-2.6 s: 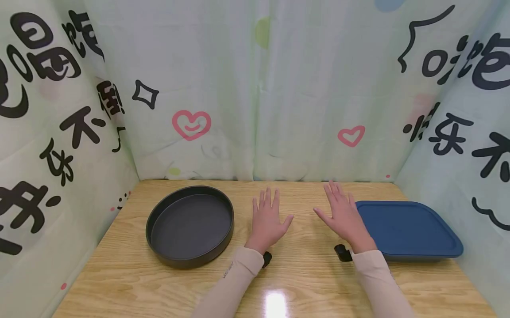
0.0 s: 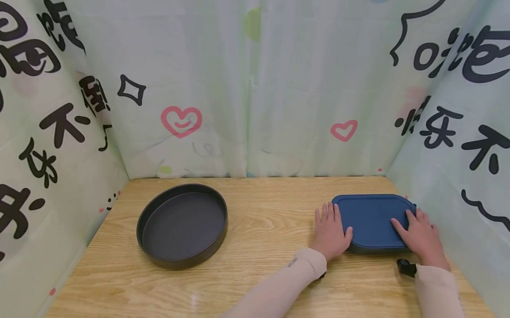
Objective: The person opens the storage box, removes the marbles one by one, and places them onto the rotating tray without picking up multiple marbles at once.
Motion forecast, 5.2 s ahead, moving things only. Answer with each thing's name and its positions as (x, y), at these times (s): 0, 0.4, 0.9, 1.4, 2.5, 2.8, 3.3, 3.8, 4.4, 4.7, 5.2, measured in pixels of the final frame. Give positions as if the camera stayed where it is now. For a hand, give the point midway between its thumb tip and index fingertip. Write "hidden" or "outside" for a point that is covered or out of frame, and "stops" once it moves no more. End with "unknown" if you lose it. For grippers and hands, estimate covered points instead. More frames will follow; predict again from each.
blue storage box: (378, 235) (367, 232) (355, 231) (342, 230) (325, 236) (321, 236) (310, 235) (299, 234) (287, 230) stops
blue box lid: (379, 221) (368, 219) (357, 218) (344, 216) (327, 222) (322, 223) (311, 222) (299, 221) (286, 217) stops
left hand: (349, 214) (339, 212) (327, 210) (311, 207) (292, 203) (288, 201) (277, 197) (278, 205) (265, 191) (263, 191) (264, 208)
right hand: (404, 213) (403, 209) (398, 208) (383, 205) (356, 203) (348, 204) (345, 207) (336, 215) (325, 233) (322, 232) (294, 227)

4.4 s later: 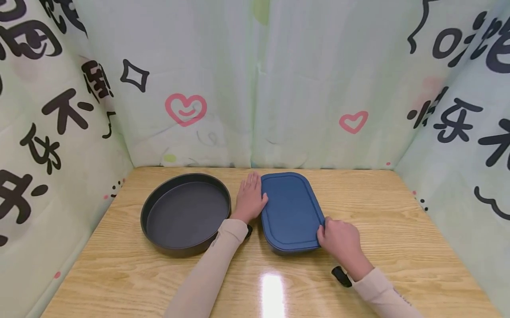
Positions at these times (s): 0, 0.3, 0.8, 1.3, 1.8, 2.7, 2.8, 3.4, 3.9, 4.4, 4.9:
left hand: (269, 183) (268, 183) (269, 201) (272, 229) unknown
right hand: (330, 227) (327, 226) (299, 221) (283, 237) (284, 238) (284, 236) (285, 235) (284, 236) (285, 237) (291, 237) (290, 230)

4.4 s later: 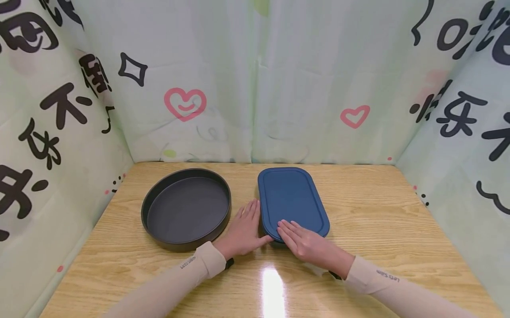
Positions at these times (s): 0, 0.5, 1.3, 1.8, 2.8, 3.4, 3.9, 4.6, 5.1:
blue box lid: (292, 202) (293, 200) (301, 174) (353, 170) (400, 185) (391, 195) (386, 199) (378, 206) (379, 205)
right hand: (291, 233) (290, 226) (325, 189) (379, 168) (444, 186) (435, 211) unknown

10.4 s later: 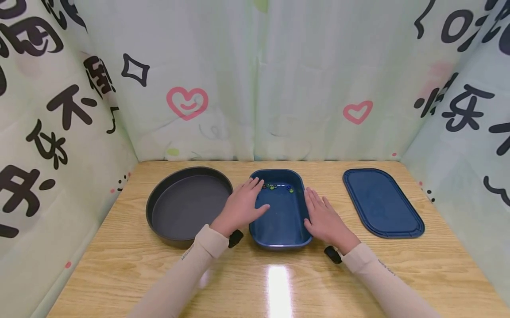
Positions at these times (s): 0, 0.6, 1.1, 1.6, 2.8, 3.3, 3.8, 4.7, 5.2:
yellow-green glass marble: (291, 190) (291, 190) (291, 190) (291, 190) (293, 194) (292, 193) (295, 183) (284, 159) (248, 154)
left hand: (273, 193) (292, 173) (298, 180) (298, 187) (300, 191) (300, 190) (302, 182) (292, 159) (257, 154)

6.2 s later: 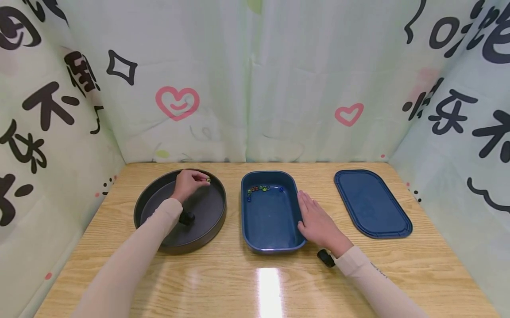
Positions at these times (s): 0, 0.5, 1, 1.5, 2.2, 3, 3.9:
yellow-green glass marble: (208, 180) (207, 184) (209, 185) (204, 199) stops
left hand: (217, 180) (215, 186) (216, 187) (212, 185) (242, 168) (291, 174) (291, 184)

